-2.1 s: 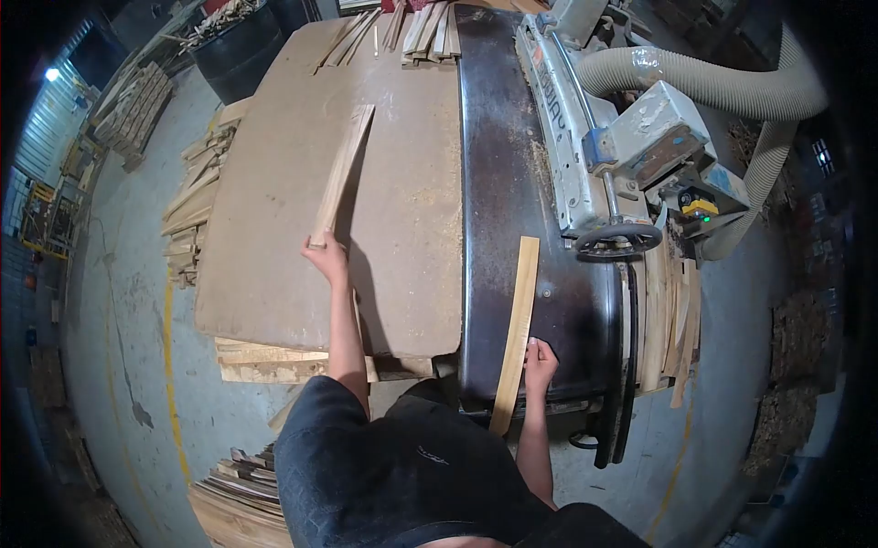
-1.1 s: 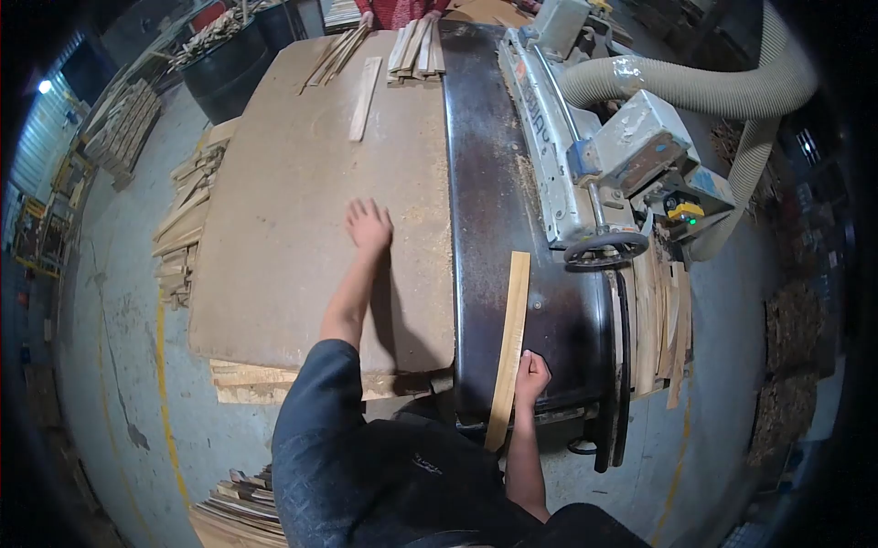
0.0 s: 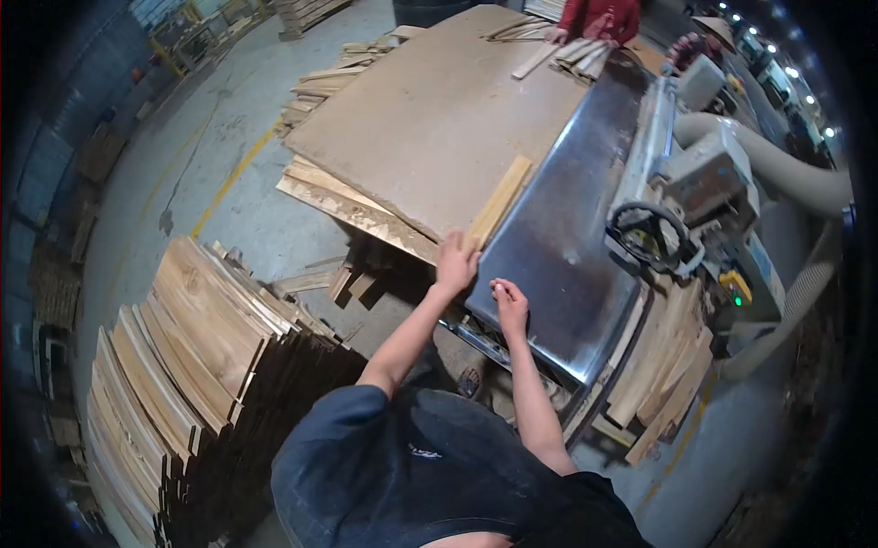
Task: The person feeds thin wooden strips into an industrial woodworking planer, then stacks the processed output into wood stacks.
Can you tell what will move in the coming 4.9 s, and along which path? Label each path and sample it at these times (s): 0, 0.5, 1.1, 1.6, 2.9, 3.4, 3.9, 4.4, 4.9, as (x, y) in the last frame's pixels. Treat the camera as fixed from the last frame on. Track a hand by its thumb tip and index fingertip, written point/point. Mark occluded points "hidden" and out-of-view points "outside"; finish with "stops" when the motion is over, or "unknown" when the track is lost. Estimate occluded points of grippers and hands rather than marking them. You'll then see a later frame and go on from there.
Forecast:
bundle of wooden boards: (213, 312) (213, 312) (213, 312) (219, 310) (214, 313) (236, 331) (258, 338) (277, 350) (300, 349)
left hand: (477, 255)/(473, 241) (371, 391)/(373, 388) (229, 435)/(254, 424) (247, 397)/(263, 383) (232, 383)/(245, 373) (268, 408)/(282, 391) (272, 418)/(282, 403) (292, 412)/(306, 401) (271, 393)/(292, 380)
right hand: (500, 286)/(497, 281) (498, 326)/(498, 318) (267, 310)/(270, 302) (248, 319)/(261, 304) (233, 323)/(250, 318) (257, 341)/(267, 345) (281, 331)/(296, 337) (302, 342)/(319, 345) (280, 315)/(291, 328)

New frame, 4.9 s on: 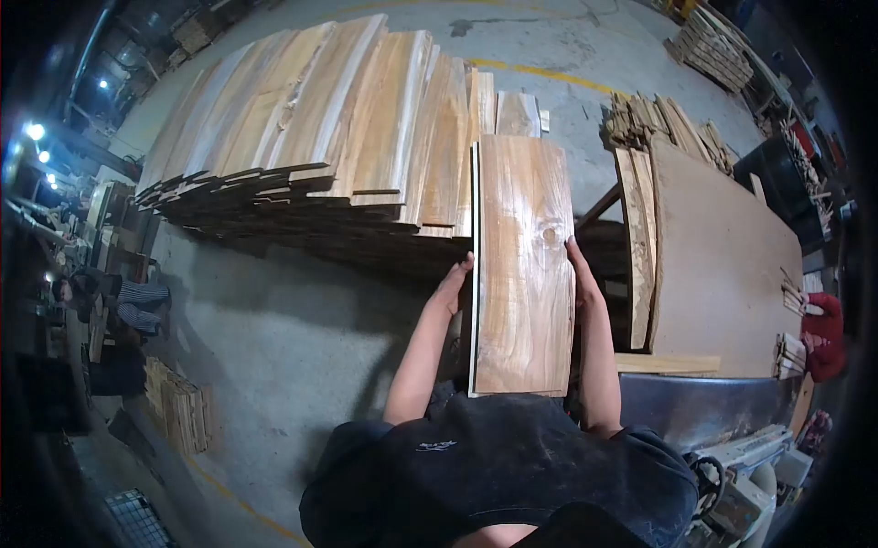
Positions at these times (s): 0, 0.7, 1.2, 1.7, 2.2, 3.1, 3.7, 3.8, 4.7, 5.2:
bundle of wooden boards: (523, 263) (575, 301) (651, 284) (689, 273) (693, 293) (689, 253) (697, 261) stops
left hand: (471, 257)/(480, 264) (538, 289)/(545, 290) (638, 256)/(633, 259) (697, 240)/(689, 241) (701, 245)/(688, 247) (674, 228)/(672, 247) (688, 230)/(683, 242) (688, 224)/(685, 239) (686, 221)/(685, 244) (698, 233)/(695, 245)
right hand: (569, 243)/(545, 250) (626, 300)/(599, 292) (682, 307)/(660, 293) (707, 310)/(708, 314) (712, 326)/(701, 319) (714, 270)/(708, 275) (695, 260)/(701, 281) (695, 264)/(699, 287) (700, 269)/(706, 278) (717, 264)/(715, 278)

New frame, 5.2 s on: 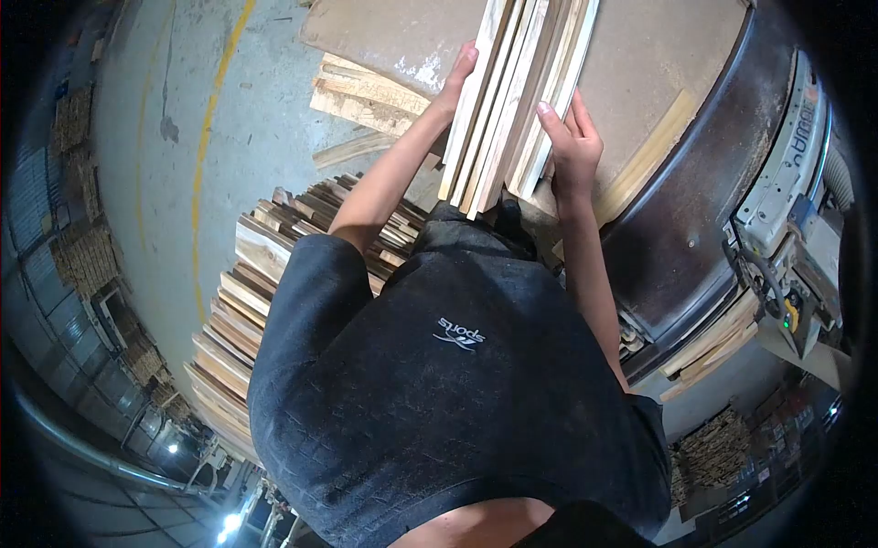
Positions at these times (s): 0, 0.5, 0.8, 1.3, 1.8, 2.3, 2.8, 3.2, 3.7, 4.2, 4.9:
bundle of wooden boards: (519, 89) (537, 79) (541, 78) (548, 73) (573, 88) stops
brown board with pale edge: hidden hidden hidden hidden (516, 34) (497, 130) (541, 221) (576, 298) (599, 322) (664, 321) (695, 283)
right hand: (545, 108)/(568, 90) (487, 185)/(532, 123) (479, 200)/(530, 124) (511, 198)/(573, 126) (650, 193)/(647, 178) (607, 227)/(603, 201) (568, 313)/(560, 263) (566, 351)/(559, 333) (563, 370)/(558, 355) (613, 364)/(622, 354) (647, 335)/(656, 326)

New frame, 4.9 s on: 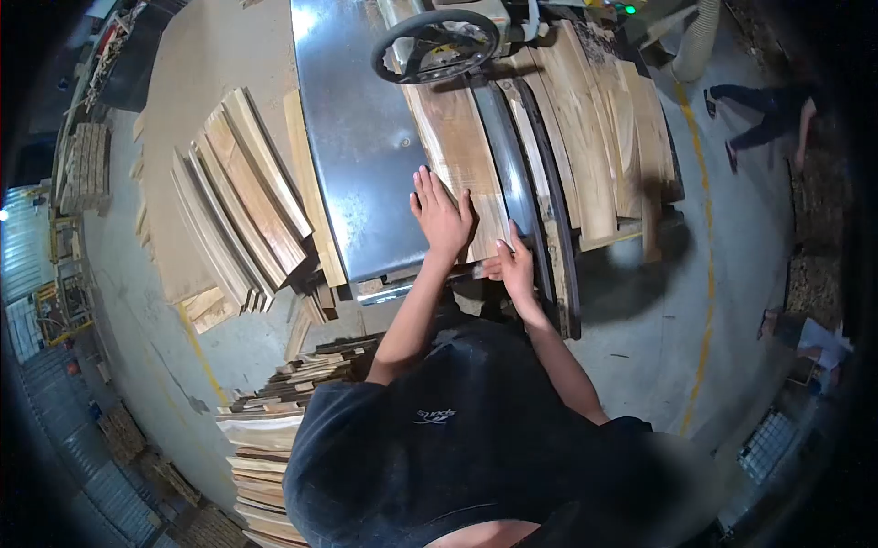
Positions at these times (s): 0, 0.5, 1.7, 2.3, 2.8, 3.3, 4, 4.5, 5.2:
brown board with pale edge: (456, 151) (481, 109) hidden hidden hidden hidden hidden hidden hidden
narrow brown wooden board: (196, 233) hidden (192, 246) (208, 258) (394, 222) (486, 192) (466, 112) (478, 101) hidden
left hand: (465, 192)/(431, 173) (425, 114)/(399, 101) (220, 267)/(214, 280) (223, 320)/(242, 271) (413, 269)/(412, 248) (511, 242)/(474, 203) (470, 130)/(450, 108) (309, 175)/(293, 164) (232, 274)/(228, 288)
right hand: (499, 243)/(510, 222) (479, 165)/(496, 152) (478, 153)/(480, 153) (481, 152)/(482, 154) (463, 304)/(441, 307) (512, 287)/(490, 291) (489, 174)/(480, 199) (486, 121)/(476, 135) (464, 191)/(460, 200)

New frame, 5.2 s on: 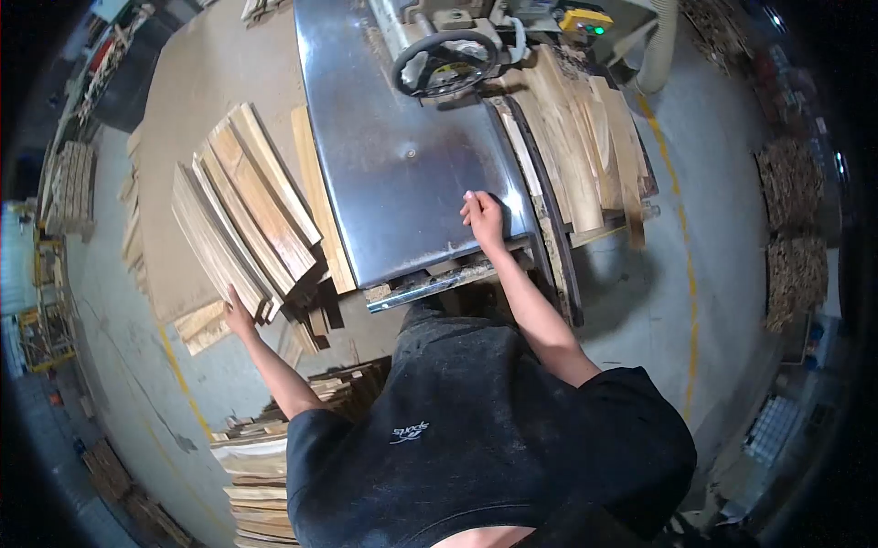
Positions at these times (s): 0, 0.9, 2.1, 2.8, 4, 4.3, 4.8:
brown board with pale edge: hidden hidden (338, 51) (338, 51) (429, 203) (456, 205) (451, 184)
wide grained wooden board: (215, 242) (413, 230) (476, 194) (446, 117) hidden hidden hidden
left hand: (233, 286)/(226, 304) (424, 307)/(391, 296) (479, 301)/(440, 244) (398, 117)/(370, 110) (476, 290)/(461, 265) (506, 275)/(481, 241) (500, 246)/(477, 215)
right hand: (468, 193)/(465, 202) (482, 309)/(477, 286) (524, 270)/(506, 286) (494, 175)/(483, 197) (498, 297)/(487, 295) (509, 319)/(501, 308) (513, 282)/(517, 260)

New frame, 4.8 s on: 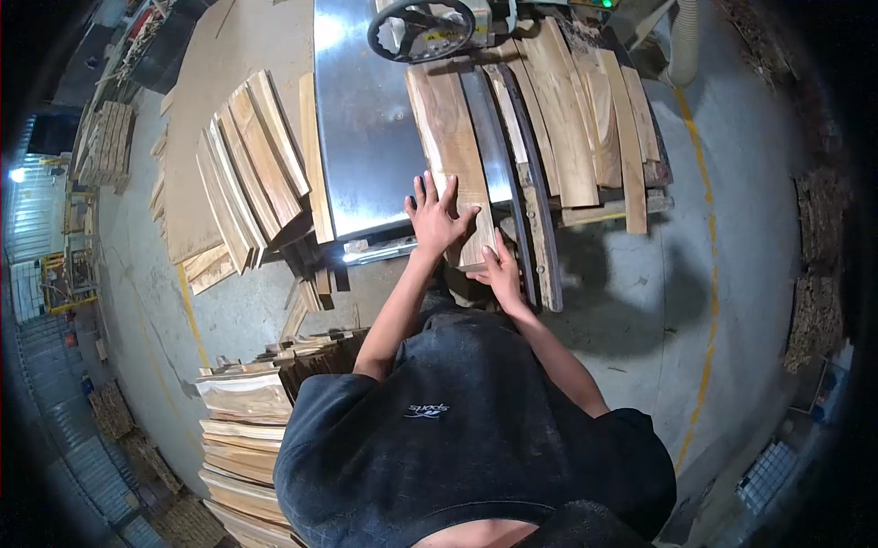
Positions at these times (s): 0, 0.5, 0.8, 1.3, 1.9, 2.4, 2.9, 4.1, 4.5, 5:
brown board with pale edge: (450, 153) (453, 117) (455, 96) (465, 104) hidden hidden hidden hidden hidden hidden
narrow brown wooden board: hidden (297, 49) (297, 49) (299, 54) (353, 152) (477, 174) (474, 116) (453, 68) hidden hidden
wide grained wooden board: hidden hidden hidden hidden hidden hidden hidden (352, 77) (451, 178) (455, 107)
left hand: (475, 210)/(453, 177) (461, 153)/(439, 123) (416, 106)/(410, 90) (298, 93)/(299, 90) (384, 207)/(381, 191) (496, 238)/(485, 207) (494, 168)/(482, 142) (396, 140)/(358, 123) (447, 291)/(436, 257) (464, 199)/(446, 167)
right hand: (486, 250)/(497, 230) (477, 190)/(484, 181) (469, 149)/(477, 144) (459, 100)/(467, 99) (439, 210)/(434, 206) (493, 268)/(482, 277) (493, 199)/(476, 217) (436, 116)/(434, 119) (472, 268)/(479, 274) (491, 181)/(476, 198)

